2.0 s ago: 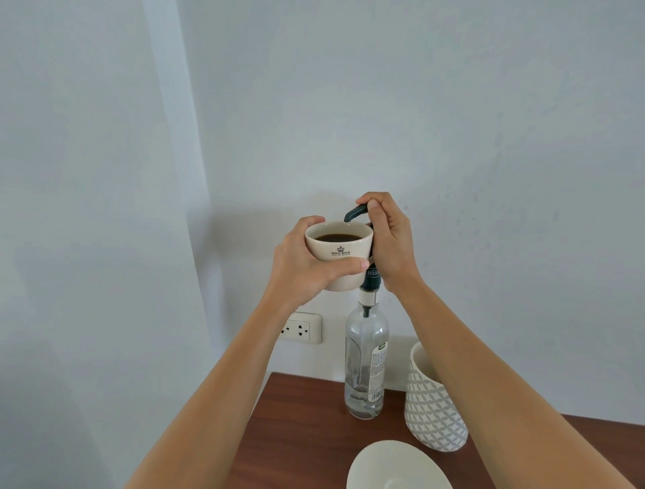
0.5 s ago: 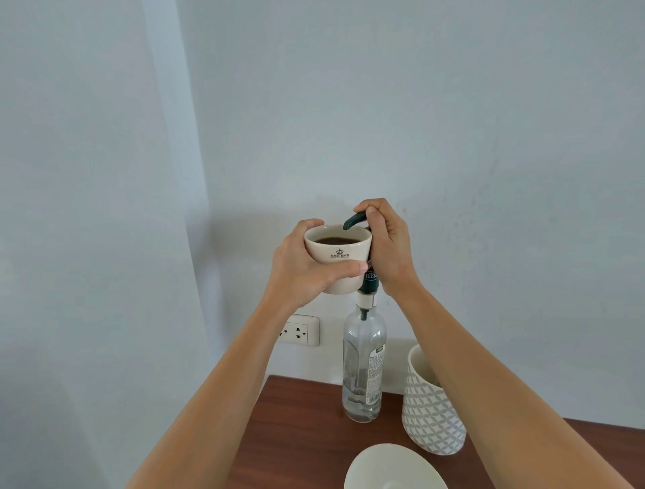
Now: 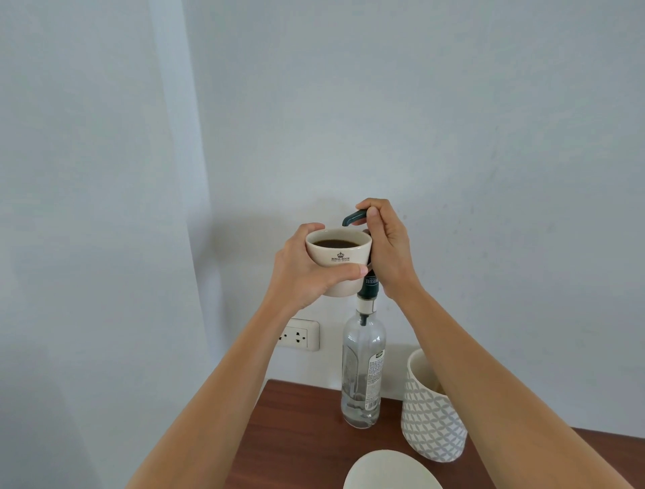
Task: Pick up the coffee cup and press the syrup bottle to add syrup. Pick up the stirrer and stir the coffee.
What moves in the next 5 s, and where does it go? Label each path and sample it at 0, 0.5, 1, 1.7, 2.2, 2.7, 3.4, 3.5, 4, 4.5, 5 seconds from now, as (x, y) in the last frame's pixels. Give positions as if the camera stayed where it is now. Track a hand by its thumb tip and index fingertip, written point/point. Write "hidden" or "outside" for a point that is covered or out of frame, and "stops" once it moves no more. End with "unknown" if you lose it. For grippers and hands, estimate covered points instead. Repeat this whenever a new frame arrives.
white coffee cup: (340, 260) (339, 261) (340, 261) (340, 261) (343, 259) (358, 305) (391, 479) (394, 488) outside stops
left hand: (366, 269)/(331, 227) (365, 269)/(329, 228) (366, 270)/(331, 227) (367, 270)/(330, 227) (372, 270)/(336, 230) (389, 335)/(350, 275) outside/(387, 437) outside/(390, 445) outside/(392, 446) outside/(383, 442) outside/(380, 441)
right hand: (372, 209)/(356, 211) (373, 211)/(356, 214) (373, 214)/(356, 217) (373, 216)/(356, 221) (381, 209)/(366, 193) (400, 284)/(380, 276) (429, 467)/(412, 447) (432, 475)/(414, 454) (475, 436)/(468, 436) (467, 350)/(471, 358) (508, 316)/(507, 325)

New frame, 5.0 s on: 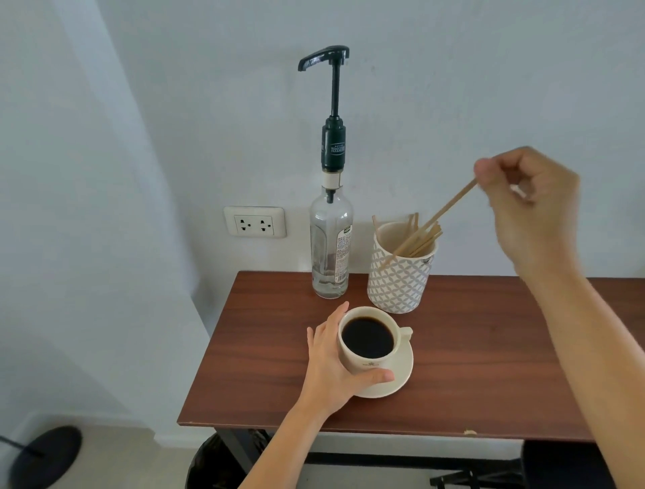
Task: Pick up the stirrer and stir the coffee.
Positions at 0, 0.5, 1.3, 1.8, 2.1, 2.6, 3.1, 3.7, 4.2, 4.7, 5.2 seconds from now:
wooden stirrer: (433, 220) (393, 318) (398, 318) (390, 312) (397, 317) (394, 304) (409, 305) (394, 297) (407, 303) (385, 309) (396, 297)
left hand: (396, 370)/(350, 302) (395, 372)/(352, 305) (394, 374)/(354, 306) (393, 374)/(355, 306) (393, 372)/(358, 305) stops
right hand: (481, 161)/(479, 172) (389, 314)/(382, 317) (393, 312)/(386, 323) (386, 306)/(379, 316) (392, 311)/(386, 323) (391, 297)/(386, 308) (402, 298)/(397, 311) (390, 291)/(385, 300) (399, 295)/(396, 308) (378, 305)/(374, 315) (393, 290)/(388, 300)

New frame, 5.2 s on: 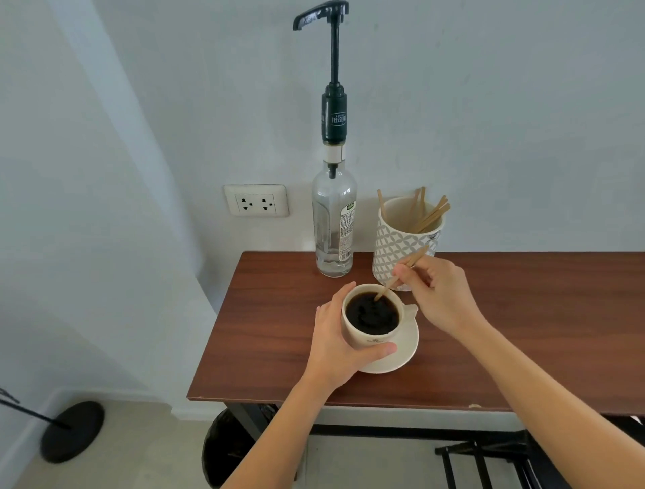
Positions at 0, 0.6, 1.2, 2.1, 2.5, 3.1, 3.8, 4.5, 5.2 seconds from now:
wooden stirrer: (401, 273) (398, 290) (408, 270) (411, 283) (410, 284) (390, 278) (387, 284) (402, 291) (424, 279)
right hand: (398, 267)/(392, 277) (394, 282)/(389, 294) (401, 265)/(397, 276) (402, 277)/(399, 289) (403, 277)/(400, 289) (387, 268)/(384, 281) (383, 274)/(379, 286) (397, 281)/(393, 295) (425, 274)/(414, 277)

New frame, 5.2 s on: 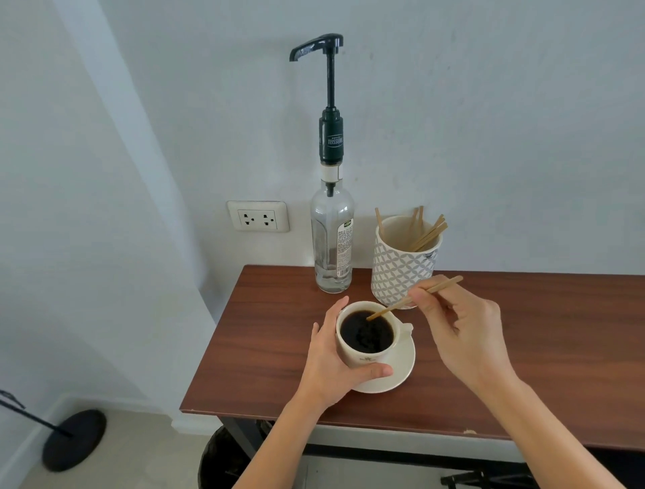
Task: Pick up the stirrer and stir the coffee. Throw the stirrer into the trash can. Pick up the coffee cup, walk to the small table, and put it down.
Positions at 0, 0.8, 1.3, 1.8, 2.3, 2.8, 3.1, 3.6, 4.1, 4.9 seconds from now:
white coffee cup: (367, 335) (367, 335) (367, 335) (367, 335) (367, 335) (367, 335) (367, 335) (367, 335) (355, 358) (346, 385)
white saucer: (379, 359) (379, 359) (379, 359) (379, 359) (379, 359) (379, 359) (379, 359) (379, 359) (360, 372) (354, 398)
wooden stirrer: (414, 298) (436, 294) (319, 277) (141, 367) hidden hidden hidden hidden hidden hidden
left hand: (396, 370)/(355, 296) (383, 372)/(331, 297) (133, 284)/(133, 276) (130, 295)/(121, 266) (130, 295)/(122, 267) (184, 291)/(189, 255) (303, 357)/(303, 310) (360, 368)/(332, 315) (343, 390)/(325, 330) (329, 415)/(310, 346)
right hand: (415, 293)/(405, 295) (444, 282)/(429, 291) (334, 259)/(322, 274) (145, 357)/(138, 366) (160, 365)/(167, 366) (204, 305)/(212, 302) (369, 359)/(364, 359) (401, 354)/(412, 340) (390, 373)/(406, 354) (362, 428)/(402, 383)

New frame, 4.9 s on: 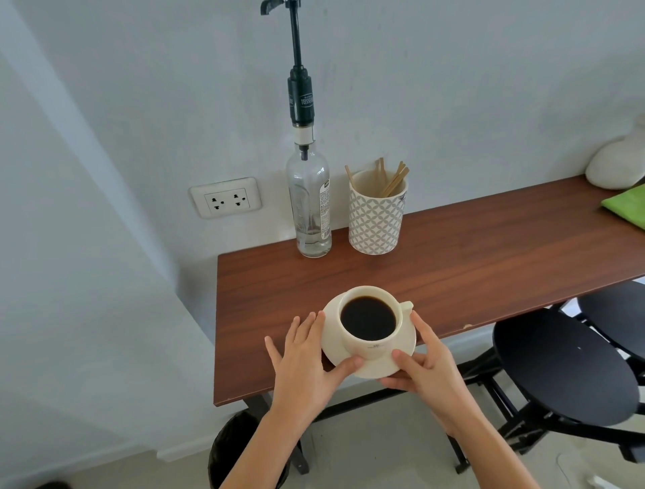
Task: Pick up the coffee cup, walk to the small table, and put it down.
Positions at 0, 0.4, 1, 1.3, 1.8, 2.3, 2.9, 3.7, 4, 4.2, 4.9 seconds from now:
white coffee cup: (369, 323) (373, 332) (369, 377) (339, 438) outside hidden hidden hidden hidden hidden hidden
white saucer: (369, 338) (370, 348) (362, 386) (333, 435) outside hidden hidden hidden hidden hidden hidden
left hand: (363, 351)/(322, 305) (351, 380)/(328, 343) (360, 432)/(328, 381) outside/(289, 449) outside unknown
right hand: (390, 353)/(409, 308) (392, 369)/(393, 322) (401, 408)/(382, 348) (376, 465)/(348, 398) outside unknown

